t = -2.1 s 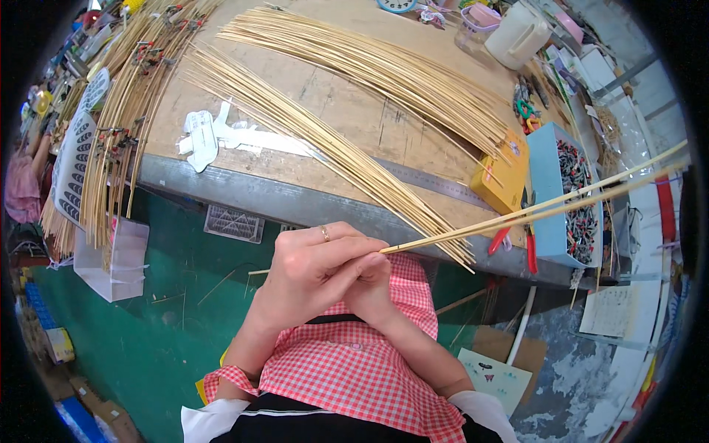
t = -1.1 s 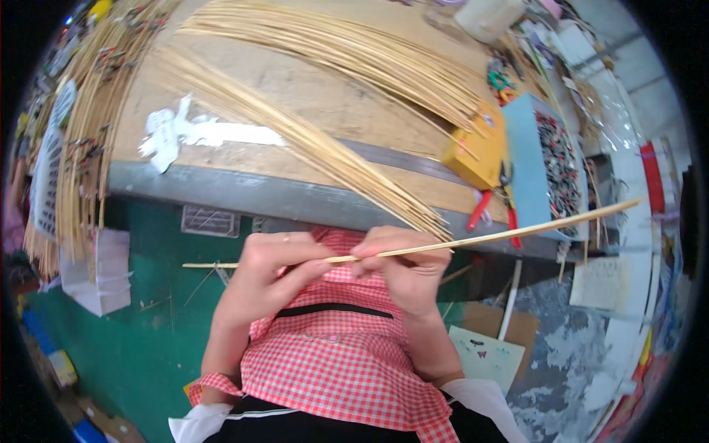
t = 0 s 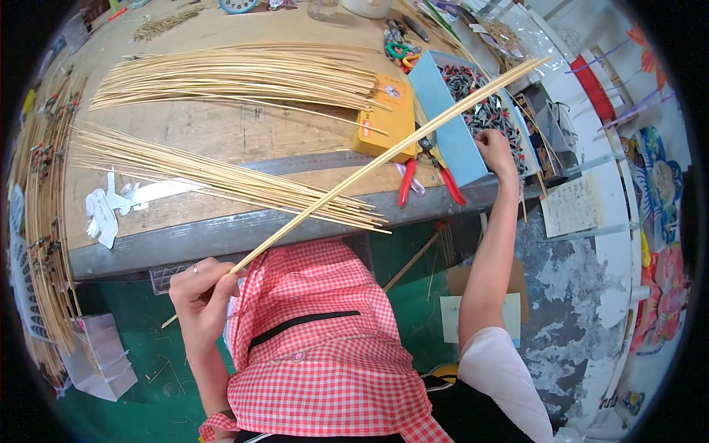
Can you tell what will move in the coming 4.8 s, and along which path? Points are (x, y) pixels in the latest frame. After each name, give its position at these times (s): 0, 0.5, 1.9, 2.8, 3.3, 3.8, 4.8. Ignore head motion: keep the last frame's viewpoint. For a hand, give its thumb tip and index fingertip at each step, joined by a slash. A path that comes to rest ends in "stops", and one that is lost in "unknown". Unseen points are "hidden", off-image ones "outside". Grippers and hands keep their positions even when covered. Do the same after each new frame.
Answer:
thin bundle of bamboo sticks: (321, 203) (319, 206) (251, 252) (256, 243) (256, 244) (262, 244) (267, 251)
small metal clip: hidden hidden hidden (264, 260) (265, 255) (269, 250) (280, 251)
left hand: (236, 272)/(240, 273) (236, 271)/(242, 272) (241, 268)/(241, 259) (235, 266)/(236, 258) (240, 266)/(239, 257) (246, 271)/(242, 253) (249, 269)/(249, 257)
right hand: (472, 141)/(479, 142) (477, 143)/(479, 135) (506, 125)/(502, 117) (274, 271)/(256, 253) (274, 267)/(262, 251) (275, 264)/(267, 246) (285, 265)/(277, 248)

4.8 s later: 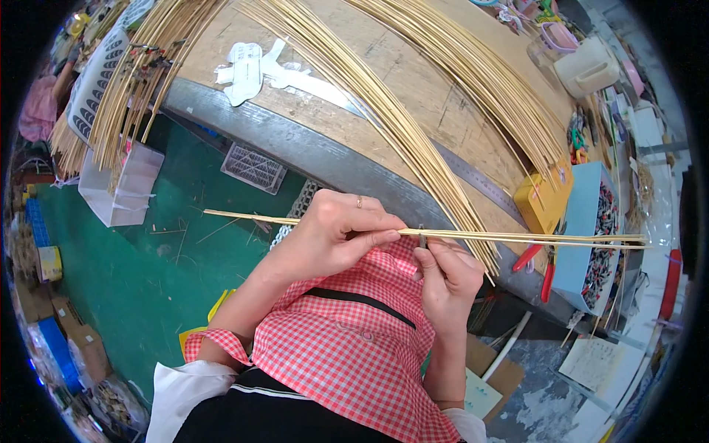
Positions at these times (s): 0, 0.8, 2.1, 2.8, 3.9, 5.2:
thin bundle of bamboo sticks: (415, 233) (426, 240) (426, 281) (417, 245) (398, 253) (366, 225)
small metal clip: (422, 239) (385, 250) hidden hidden hidden hidden
small metal clip: hidden hidden hidden hidden (409, 228) (412, 243)
left hand: (391, 236)/(400, 227) (373, 228)/(384, 213) (392, 271)/(393, 269) (382, 247)/(375, 246) (396, 255)/(396, 249) (385, 229)/(387, 225)
right hand: (415, 254)/(422, 235) (437, 246)/(439, 234) (450, 287)/(454, 268) (590, 238)/(593, 233) (403, 243)/(408, 221) (406, 252)/(418, 224)

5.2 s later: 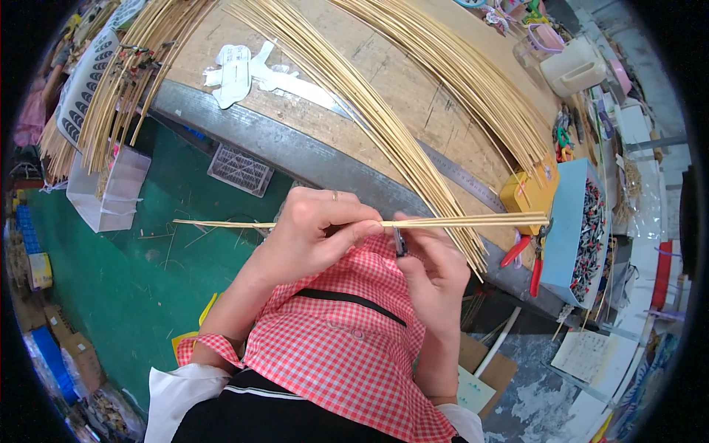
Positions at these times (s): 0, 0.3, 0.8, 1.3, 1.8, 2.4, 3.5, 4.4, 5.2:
thin bundle of bamboo sticks: (354, 225) (373, 245) (381, 195) (143, 16) hidden hidden hidden hidden hidden
small metal clip: hidden hidden (293, 192) (121, 56) hidden hidden hidden hidden hidden
small metal clip: (400, 241) (423, 269) (501, 250) outside hidden hidden hidden hidden hidden
pair of bamboo sticks: hidden hidden hidden hidden hidden hidden (460, 63) (270, 113) (278, 120)
left hand: (373, 229)/(374, 224) (381, 243)/(384, 232) (245, 165)/(247, 151) (92, 102)/(97, 86) (95, 91)/(96, 71) (215, 133)/(226, 111) (306, 167)/(326, 151) (290, 141)/(307, 135) (301, 149)/(319, 148)
right hand: (394, 250)/(405, 223) (462, 247)/(460, 242) (588, 276)/(589, 262) (572, 252)/(570, 235) (574, 249)/(570, 237) (505, 141)/(510, 136) (506, 188)/(502, 191) (384, 250)/(378, 250) (394, 267)/(397, 262)

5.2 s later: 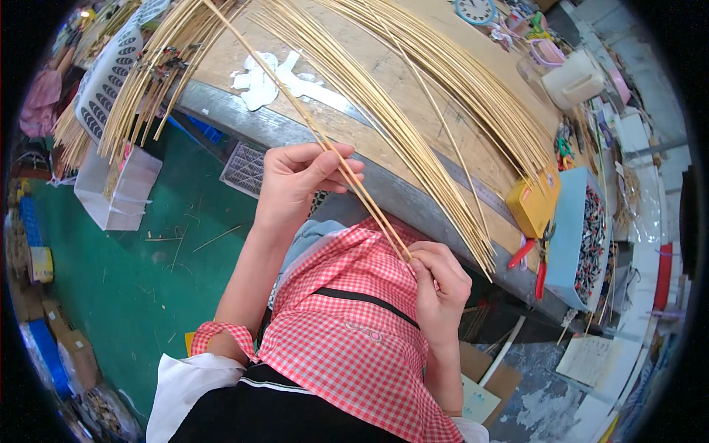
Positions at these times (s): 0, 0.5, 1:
pair of bamboo sticks: (310, 122) (327, 142) (347, 151)
left hand: (332, 149)/(346, 149) (345, 169)/(360, 168) (367, 186)/(378, 186)
right hand: (412, 262)/(415, 257) (412, 282)/(411, 275) (472, 222)/(476, 218)

